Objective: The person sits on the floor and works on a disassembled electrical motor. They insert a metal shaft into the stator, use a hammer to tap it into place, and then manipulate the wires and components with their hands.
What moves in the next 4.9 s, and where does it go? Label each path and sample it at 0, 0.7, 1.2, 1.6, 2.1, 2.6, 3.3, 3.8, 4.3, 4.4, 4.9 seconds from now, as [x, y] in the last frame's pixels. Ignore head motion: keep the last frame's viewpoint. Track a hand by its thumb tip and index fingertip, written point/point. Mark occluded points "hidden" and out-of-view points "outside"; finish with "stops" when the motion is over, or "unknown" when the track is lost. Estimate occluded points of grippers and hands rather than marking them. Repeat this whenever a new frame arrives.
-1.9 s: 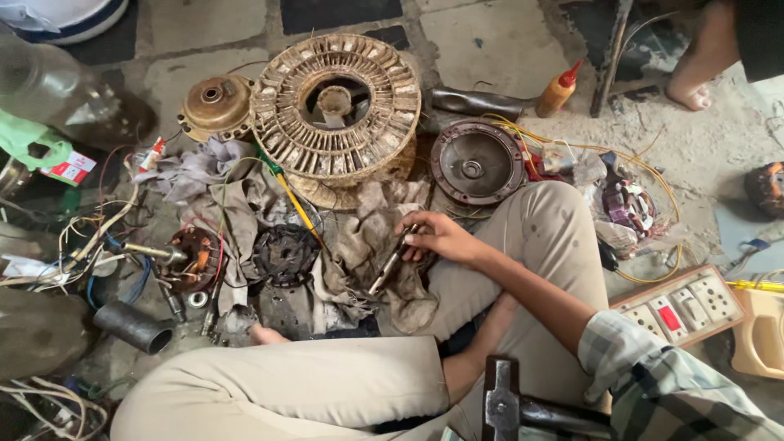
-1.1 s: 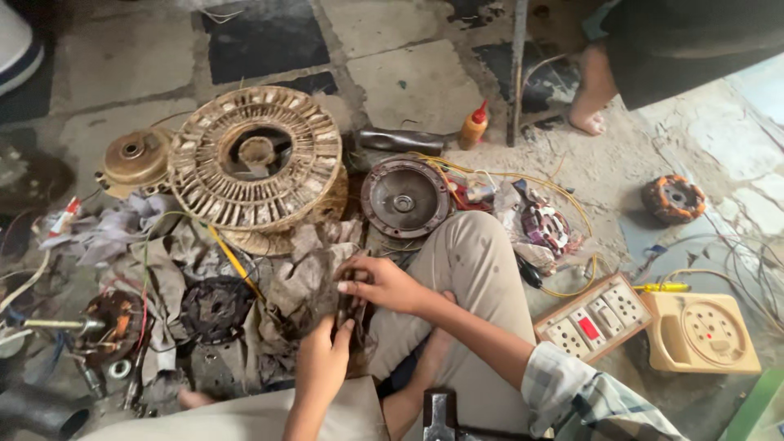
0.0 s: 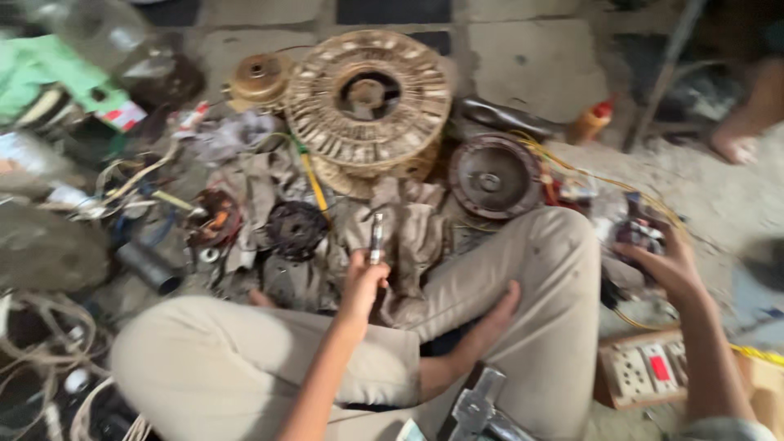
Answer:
metal shaft: [376, 245] [418, 271] [421, 274] [402, 278] [395, 281] [373, 306] [356, 294] [400, 275] [535, 269] [554, 289] [507, 396]
copper-wound stator with white insulation: [639, 239] [672, 268] [579, 281] [539, 306] [533, 314] [535, 305] stops
short dark metal pipe: [148, 267] [148, 267] [148, 267] [148, 267] [148, 267] [148, 267] [144, 266] [141, 310] [375, 249] stops
crumpled newspaper wrapper: [616, 239] [620, 277] [656, 269] [615, 272] stops
left hand: [383, 265]/[384, 259] [420, 280]/[416, 293] [422, 282]/[417, 296] [416, 279]/[417, 289] [419, 284]/[413, 276] [120, 299]/[100, 293] [162, 264]/[147, 278] [223, 294]/[209, 263] [396, 263]/[365, 236] stops
right hand: [621, 249]/[642, 221] [673, 288]/[683, 229] [549, 312]/[581, 240] [531, 347]/[510, 270] [516, 321]/[524, 259] [394, 277]/[382, 296] [375, 289]/[370, 297] [417, 248]/[412, 269] [541, 275]/[535, 288] [553, 286]/[554, 304] [524, 390]/[518, 362]

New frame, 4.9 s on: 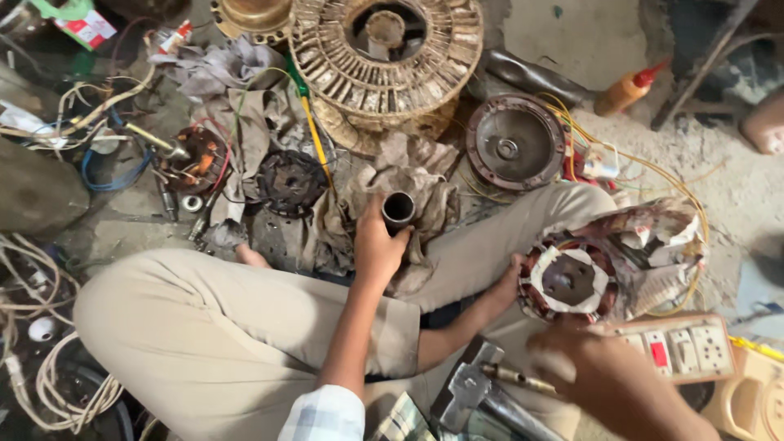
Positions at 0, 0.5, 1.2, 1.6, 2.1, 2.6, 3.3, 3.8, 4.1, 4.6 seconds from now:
copper-wound stator with white insulation: [567, 281] [559, 280] [505, 272] [396, 205] [387, 213] [407, 210] [402, 225] [400, 220] [433, 255] [434, 262]
left hand: [414, 226]/[384, 191] [414, 223]/[392, 196] [412, 237]/[393, 194] [367, 200]/[378, 209] [373, 204]/[376, 212] [369, 206]/[373, 193] [366, 206]/[371, 201] [370, 214]/[369, 187] [381, 259]/[393, 192] [370, 286]/[401, 202]
right hand: [536, 371]/[532, 343] [523, 313]/[573, 236] [483, 322]/[518, 196] [382, 244]/[392, 146] [376, 252]/[372, 157] [491, 153]/[443, 187] [434, 183]/[427, 178] [425, 239]/[435, 202] [484, 276]/[475, 258] [488, 280]/[481, 253]

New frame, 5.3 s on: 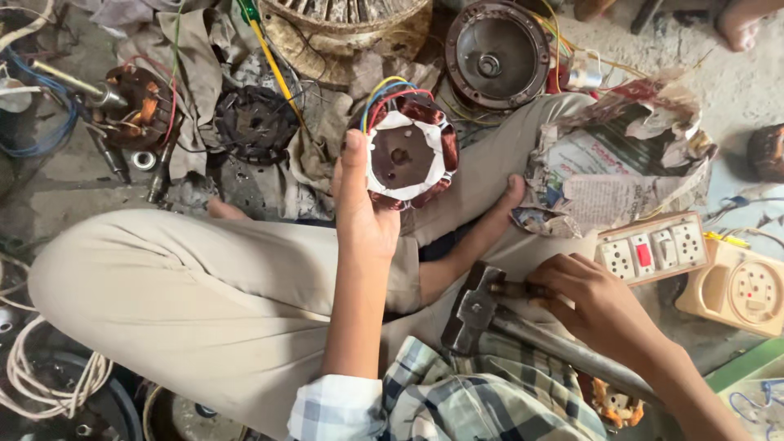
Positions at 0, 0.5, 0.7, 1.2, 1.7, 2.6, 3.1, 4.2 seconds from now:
metal shaft: [521, 290] [529, 166] [503, 153] [479, 197] [511, 183] [390, 216] [454, 187] [400, 94]
copper-wound stator with white insulation: [407, 154] [415, 168] [417, 181] [398, 212] [362, 240] [434, 201] [472, 190] [395, 121]
left hand: [349, 137]/[379, 118] [355, 144]/[388, 126] [353, 148]/[390, 132] [331, 172]/[391, 154] [295, 201]/[363, 194] [377, 152]/[414, 147] [277, 166]/[344, 113] [421, 227]/[334, 45]
right hand: [541, 304]/[534, 282] [524, 190]/[530, 141] [498, 177]/[503, 135] [488, 201]/[481, 129] [553, 188]/[572, 152] [455, 207]/[439, 191] [437, 216]/[425, 178] [418, 115]/[379, 105]

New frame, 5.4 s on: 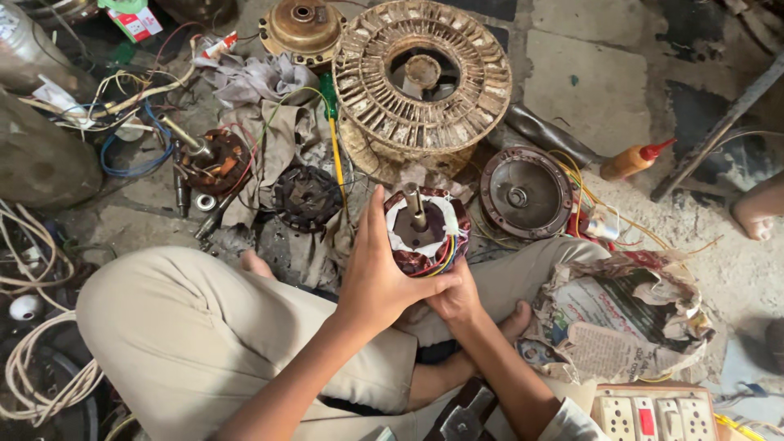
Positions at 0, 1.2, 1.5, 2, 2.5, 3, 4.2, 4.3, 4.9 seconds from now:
metal shaft: [416, 211] [429, 218] [432, 221] [426, 217] [388, 205] [432, 251] [454, 242] stops
copper-wound stator with white insulation: [425, 230] [427, 234] [430, 236] [428, 235] [411, 222] [428, 226] [451, 222] [456, 221] [462, 225]
left hand: [451, 281]/[377, 187] [445, 282]/[397, 212] [446, 286]/[402, 215] [444, 286]/[410, 214] [398, 249]/[396, 215] [381, 218]/[412, 205] [408, 234]/[393, 219] [411, 241]/[402, 234] [385, 207]/[378, 204]
right hand: [448, 240]/[423, 225] [446, 246]/[426, 231] [442, 250]/[424, 235] [453, 241]/[440, 220] [428, 262]/[435, 235] [436, 274]/[455, 192] [452, 259]/[482, 196] [455, 258]/[489, 196] [448, 264]/[490, 201]

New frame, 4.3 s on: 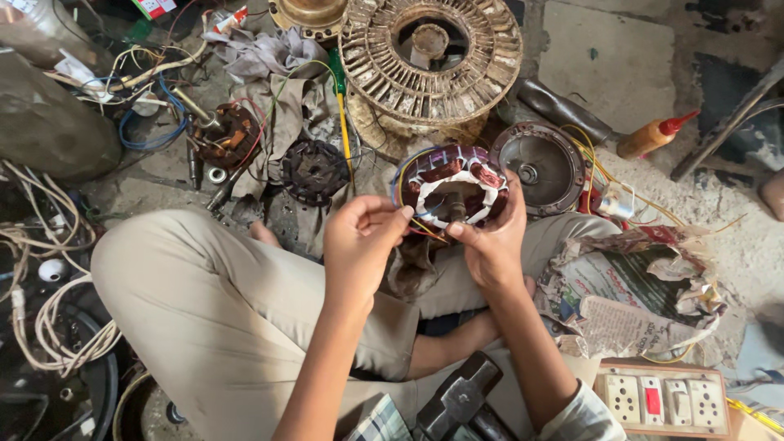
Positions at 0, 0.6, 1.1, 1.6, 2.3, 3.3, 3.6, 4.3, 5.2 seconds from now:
metal shaft: [456, 211] [455, 214] [470, 192] [449, 190] [416, 211] [412, 202] [412, 201] [412, 201] [416, 209]
copper-wound stator with white insulation: [452, 191] [457, 194] [459, 185] [429, 195] [414, 211] [410, 204] [412, 203] [411, 204] [417, 211]
left hand: [406, 210]/[398, 204] [376, 172]/[370, 169] [400, 171]/[401, 182] [390, 171]/[392, 181] [398, 205]/[399, 207] [392, 193]/[391, 194] [394, 193]/[392, 193] [393, 192]/[395, 189] [424, 210]/[412, 194]
right hand: [449, 227]/[487, 166] [442, 234]/[488, 171] [483, 197]/[467, 158] [456, 181]/[435, 170] [418, 204]/[414, 200] [418, 194]/[421, 189] [417, 196]/[421, 188] [418, 195]/[421, 190] [467, 183]/[461, 184]

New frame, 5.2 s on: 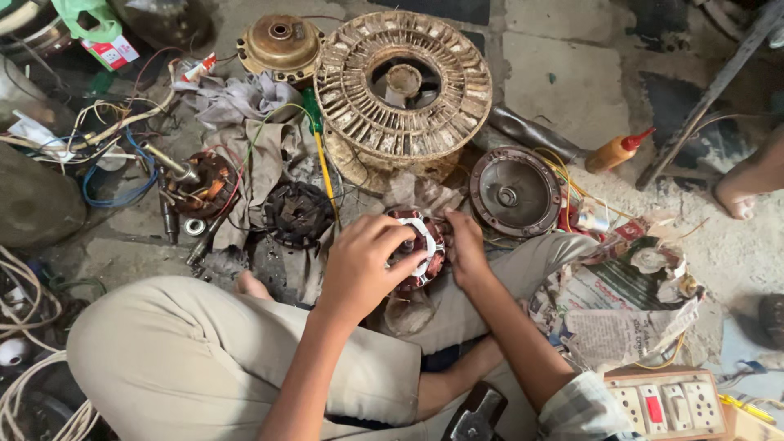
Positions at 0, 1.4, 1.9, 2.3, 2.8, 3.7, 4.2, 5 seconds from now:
metal shaft: [407, 246] [408, 242] [410, 240] [410, 241] [411, 241] [411, 242] [412, 241] [426, 229]
copper-wound stator with white insulation: [408, 247] [409, 246] [410, 245] [411, 246] [412, 246] [411, 246] [410, 245] [419, 235]
left hand: [421, 252]/[408, 237] [414, 256]/[402, 239] [414, 256]/[401, 237] [415, 255]/[402, 237] [416, 255]/[402, 238] [417, 255]/[403, 238] [404, 263]/[401, 235] [191, 219]/[187, 216]

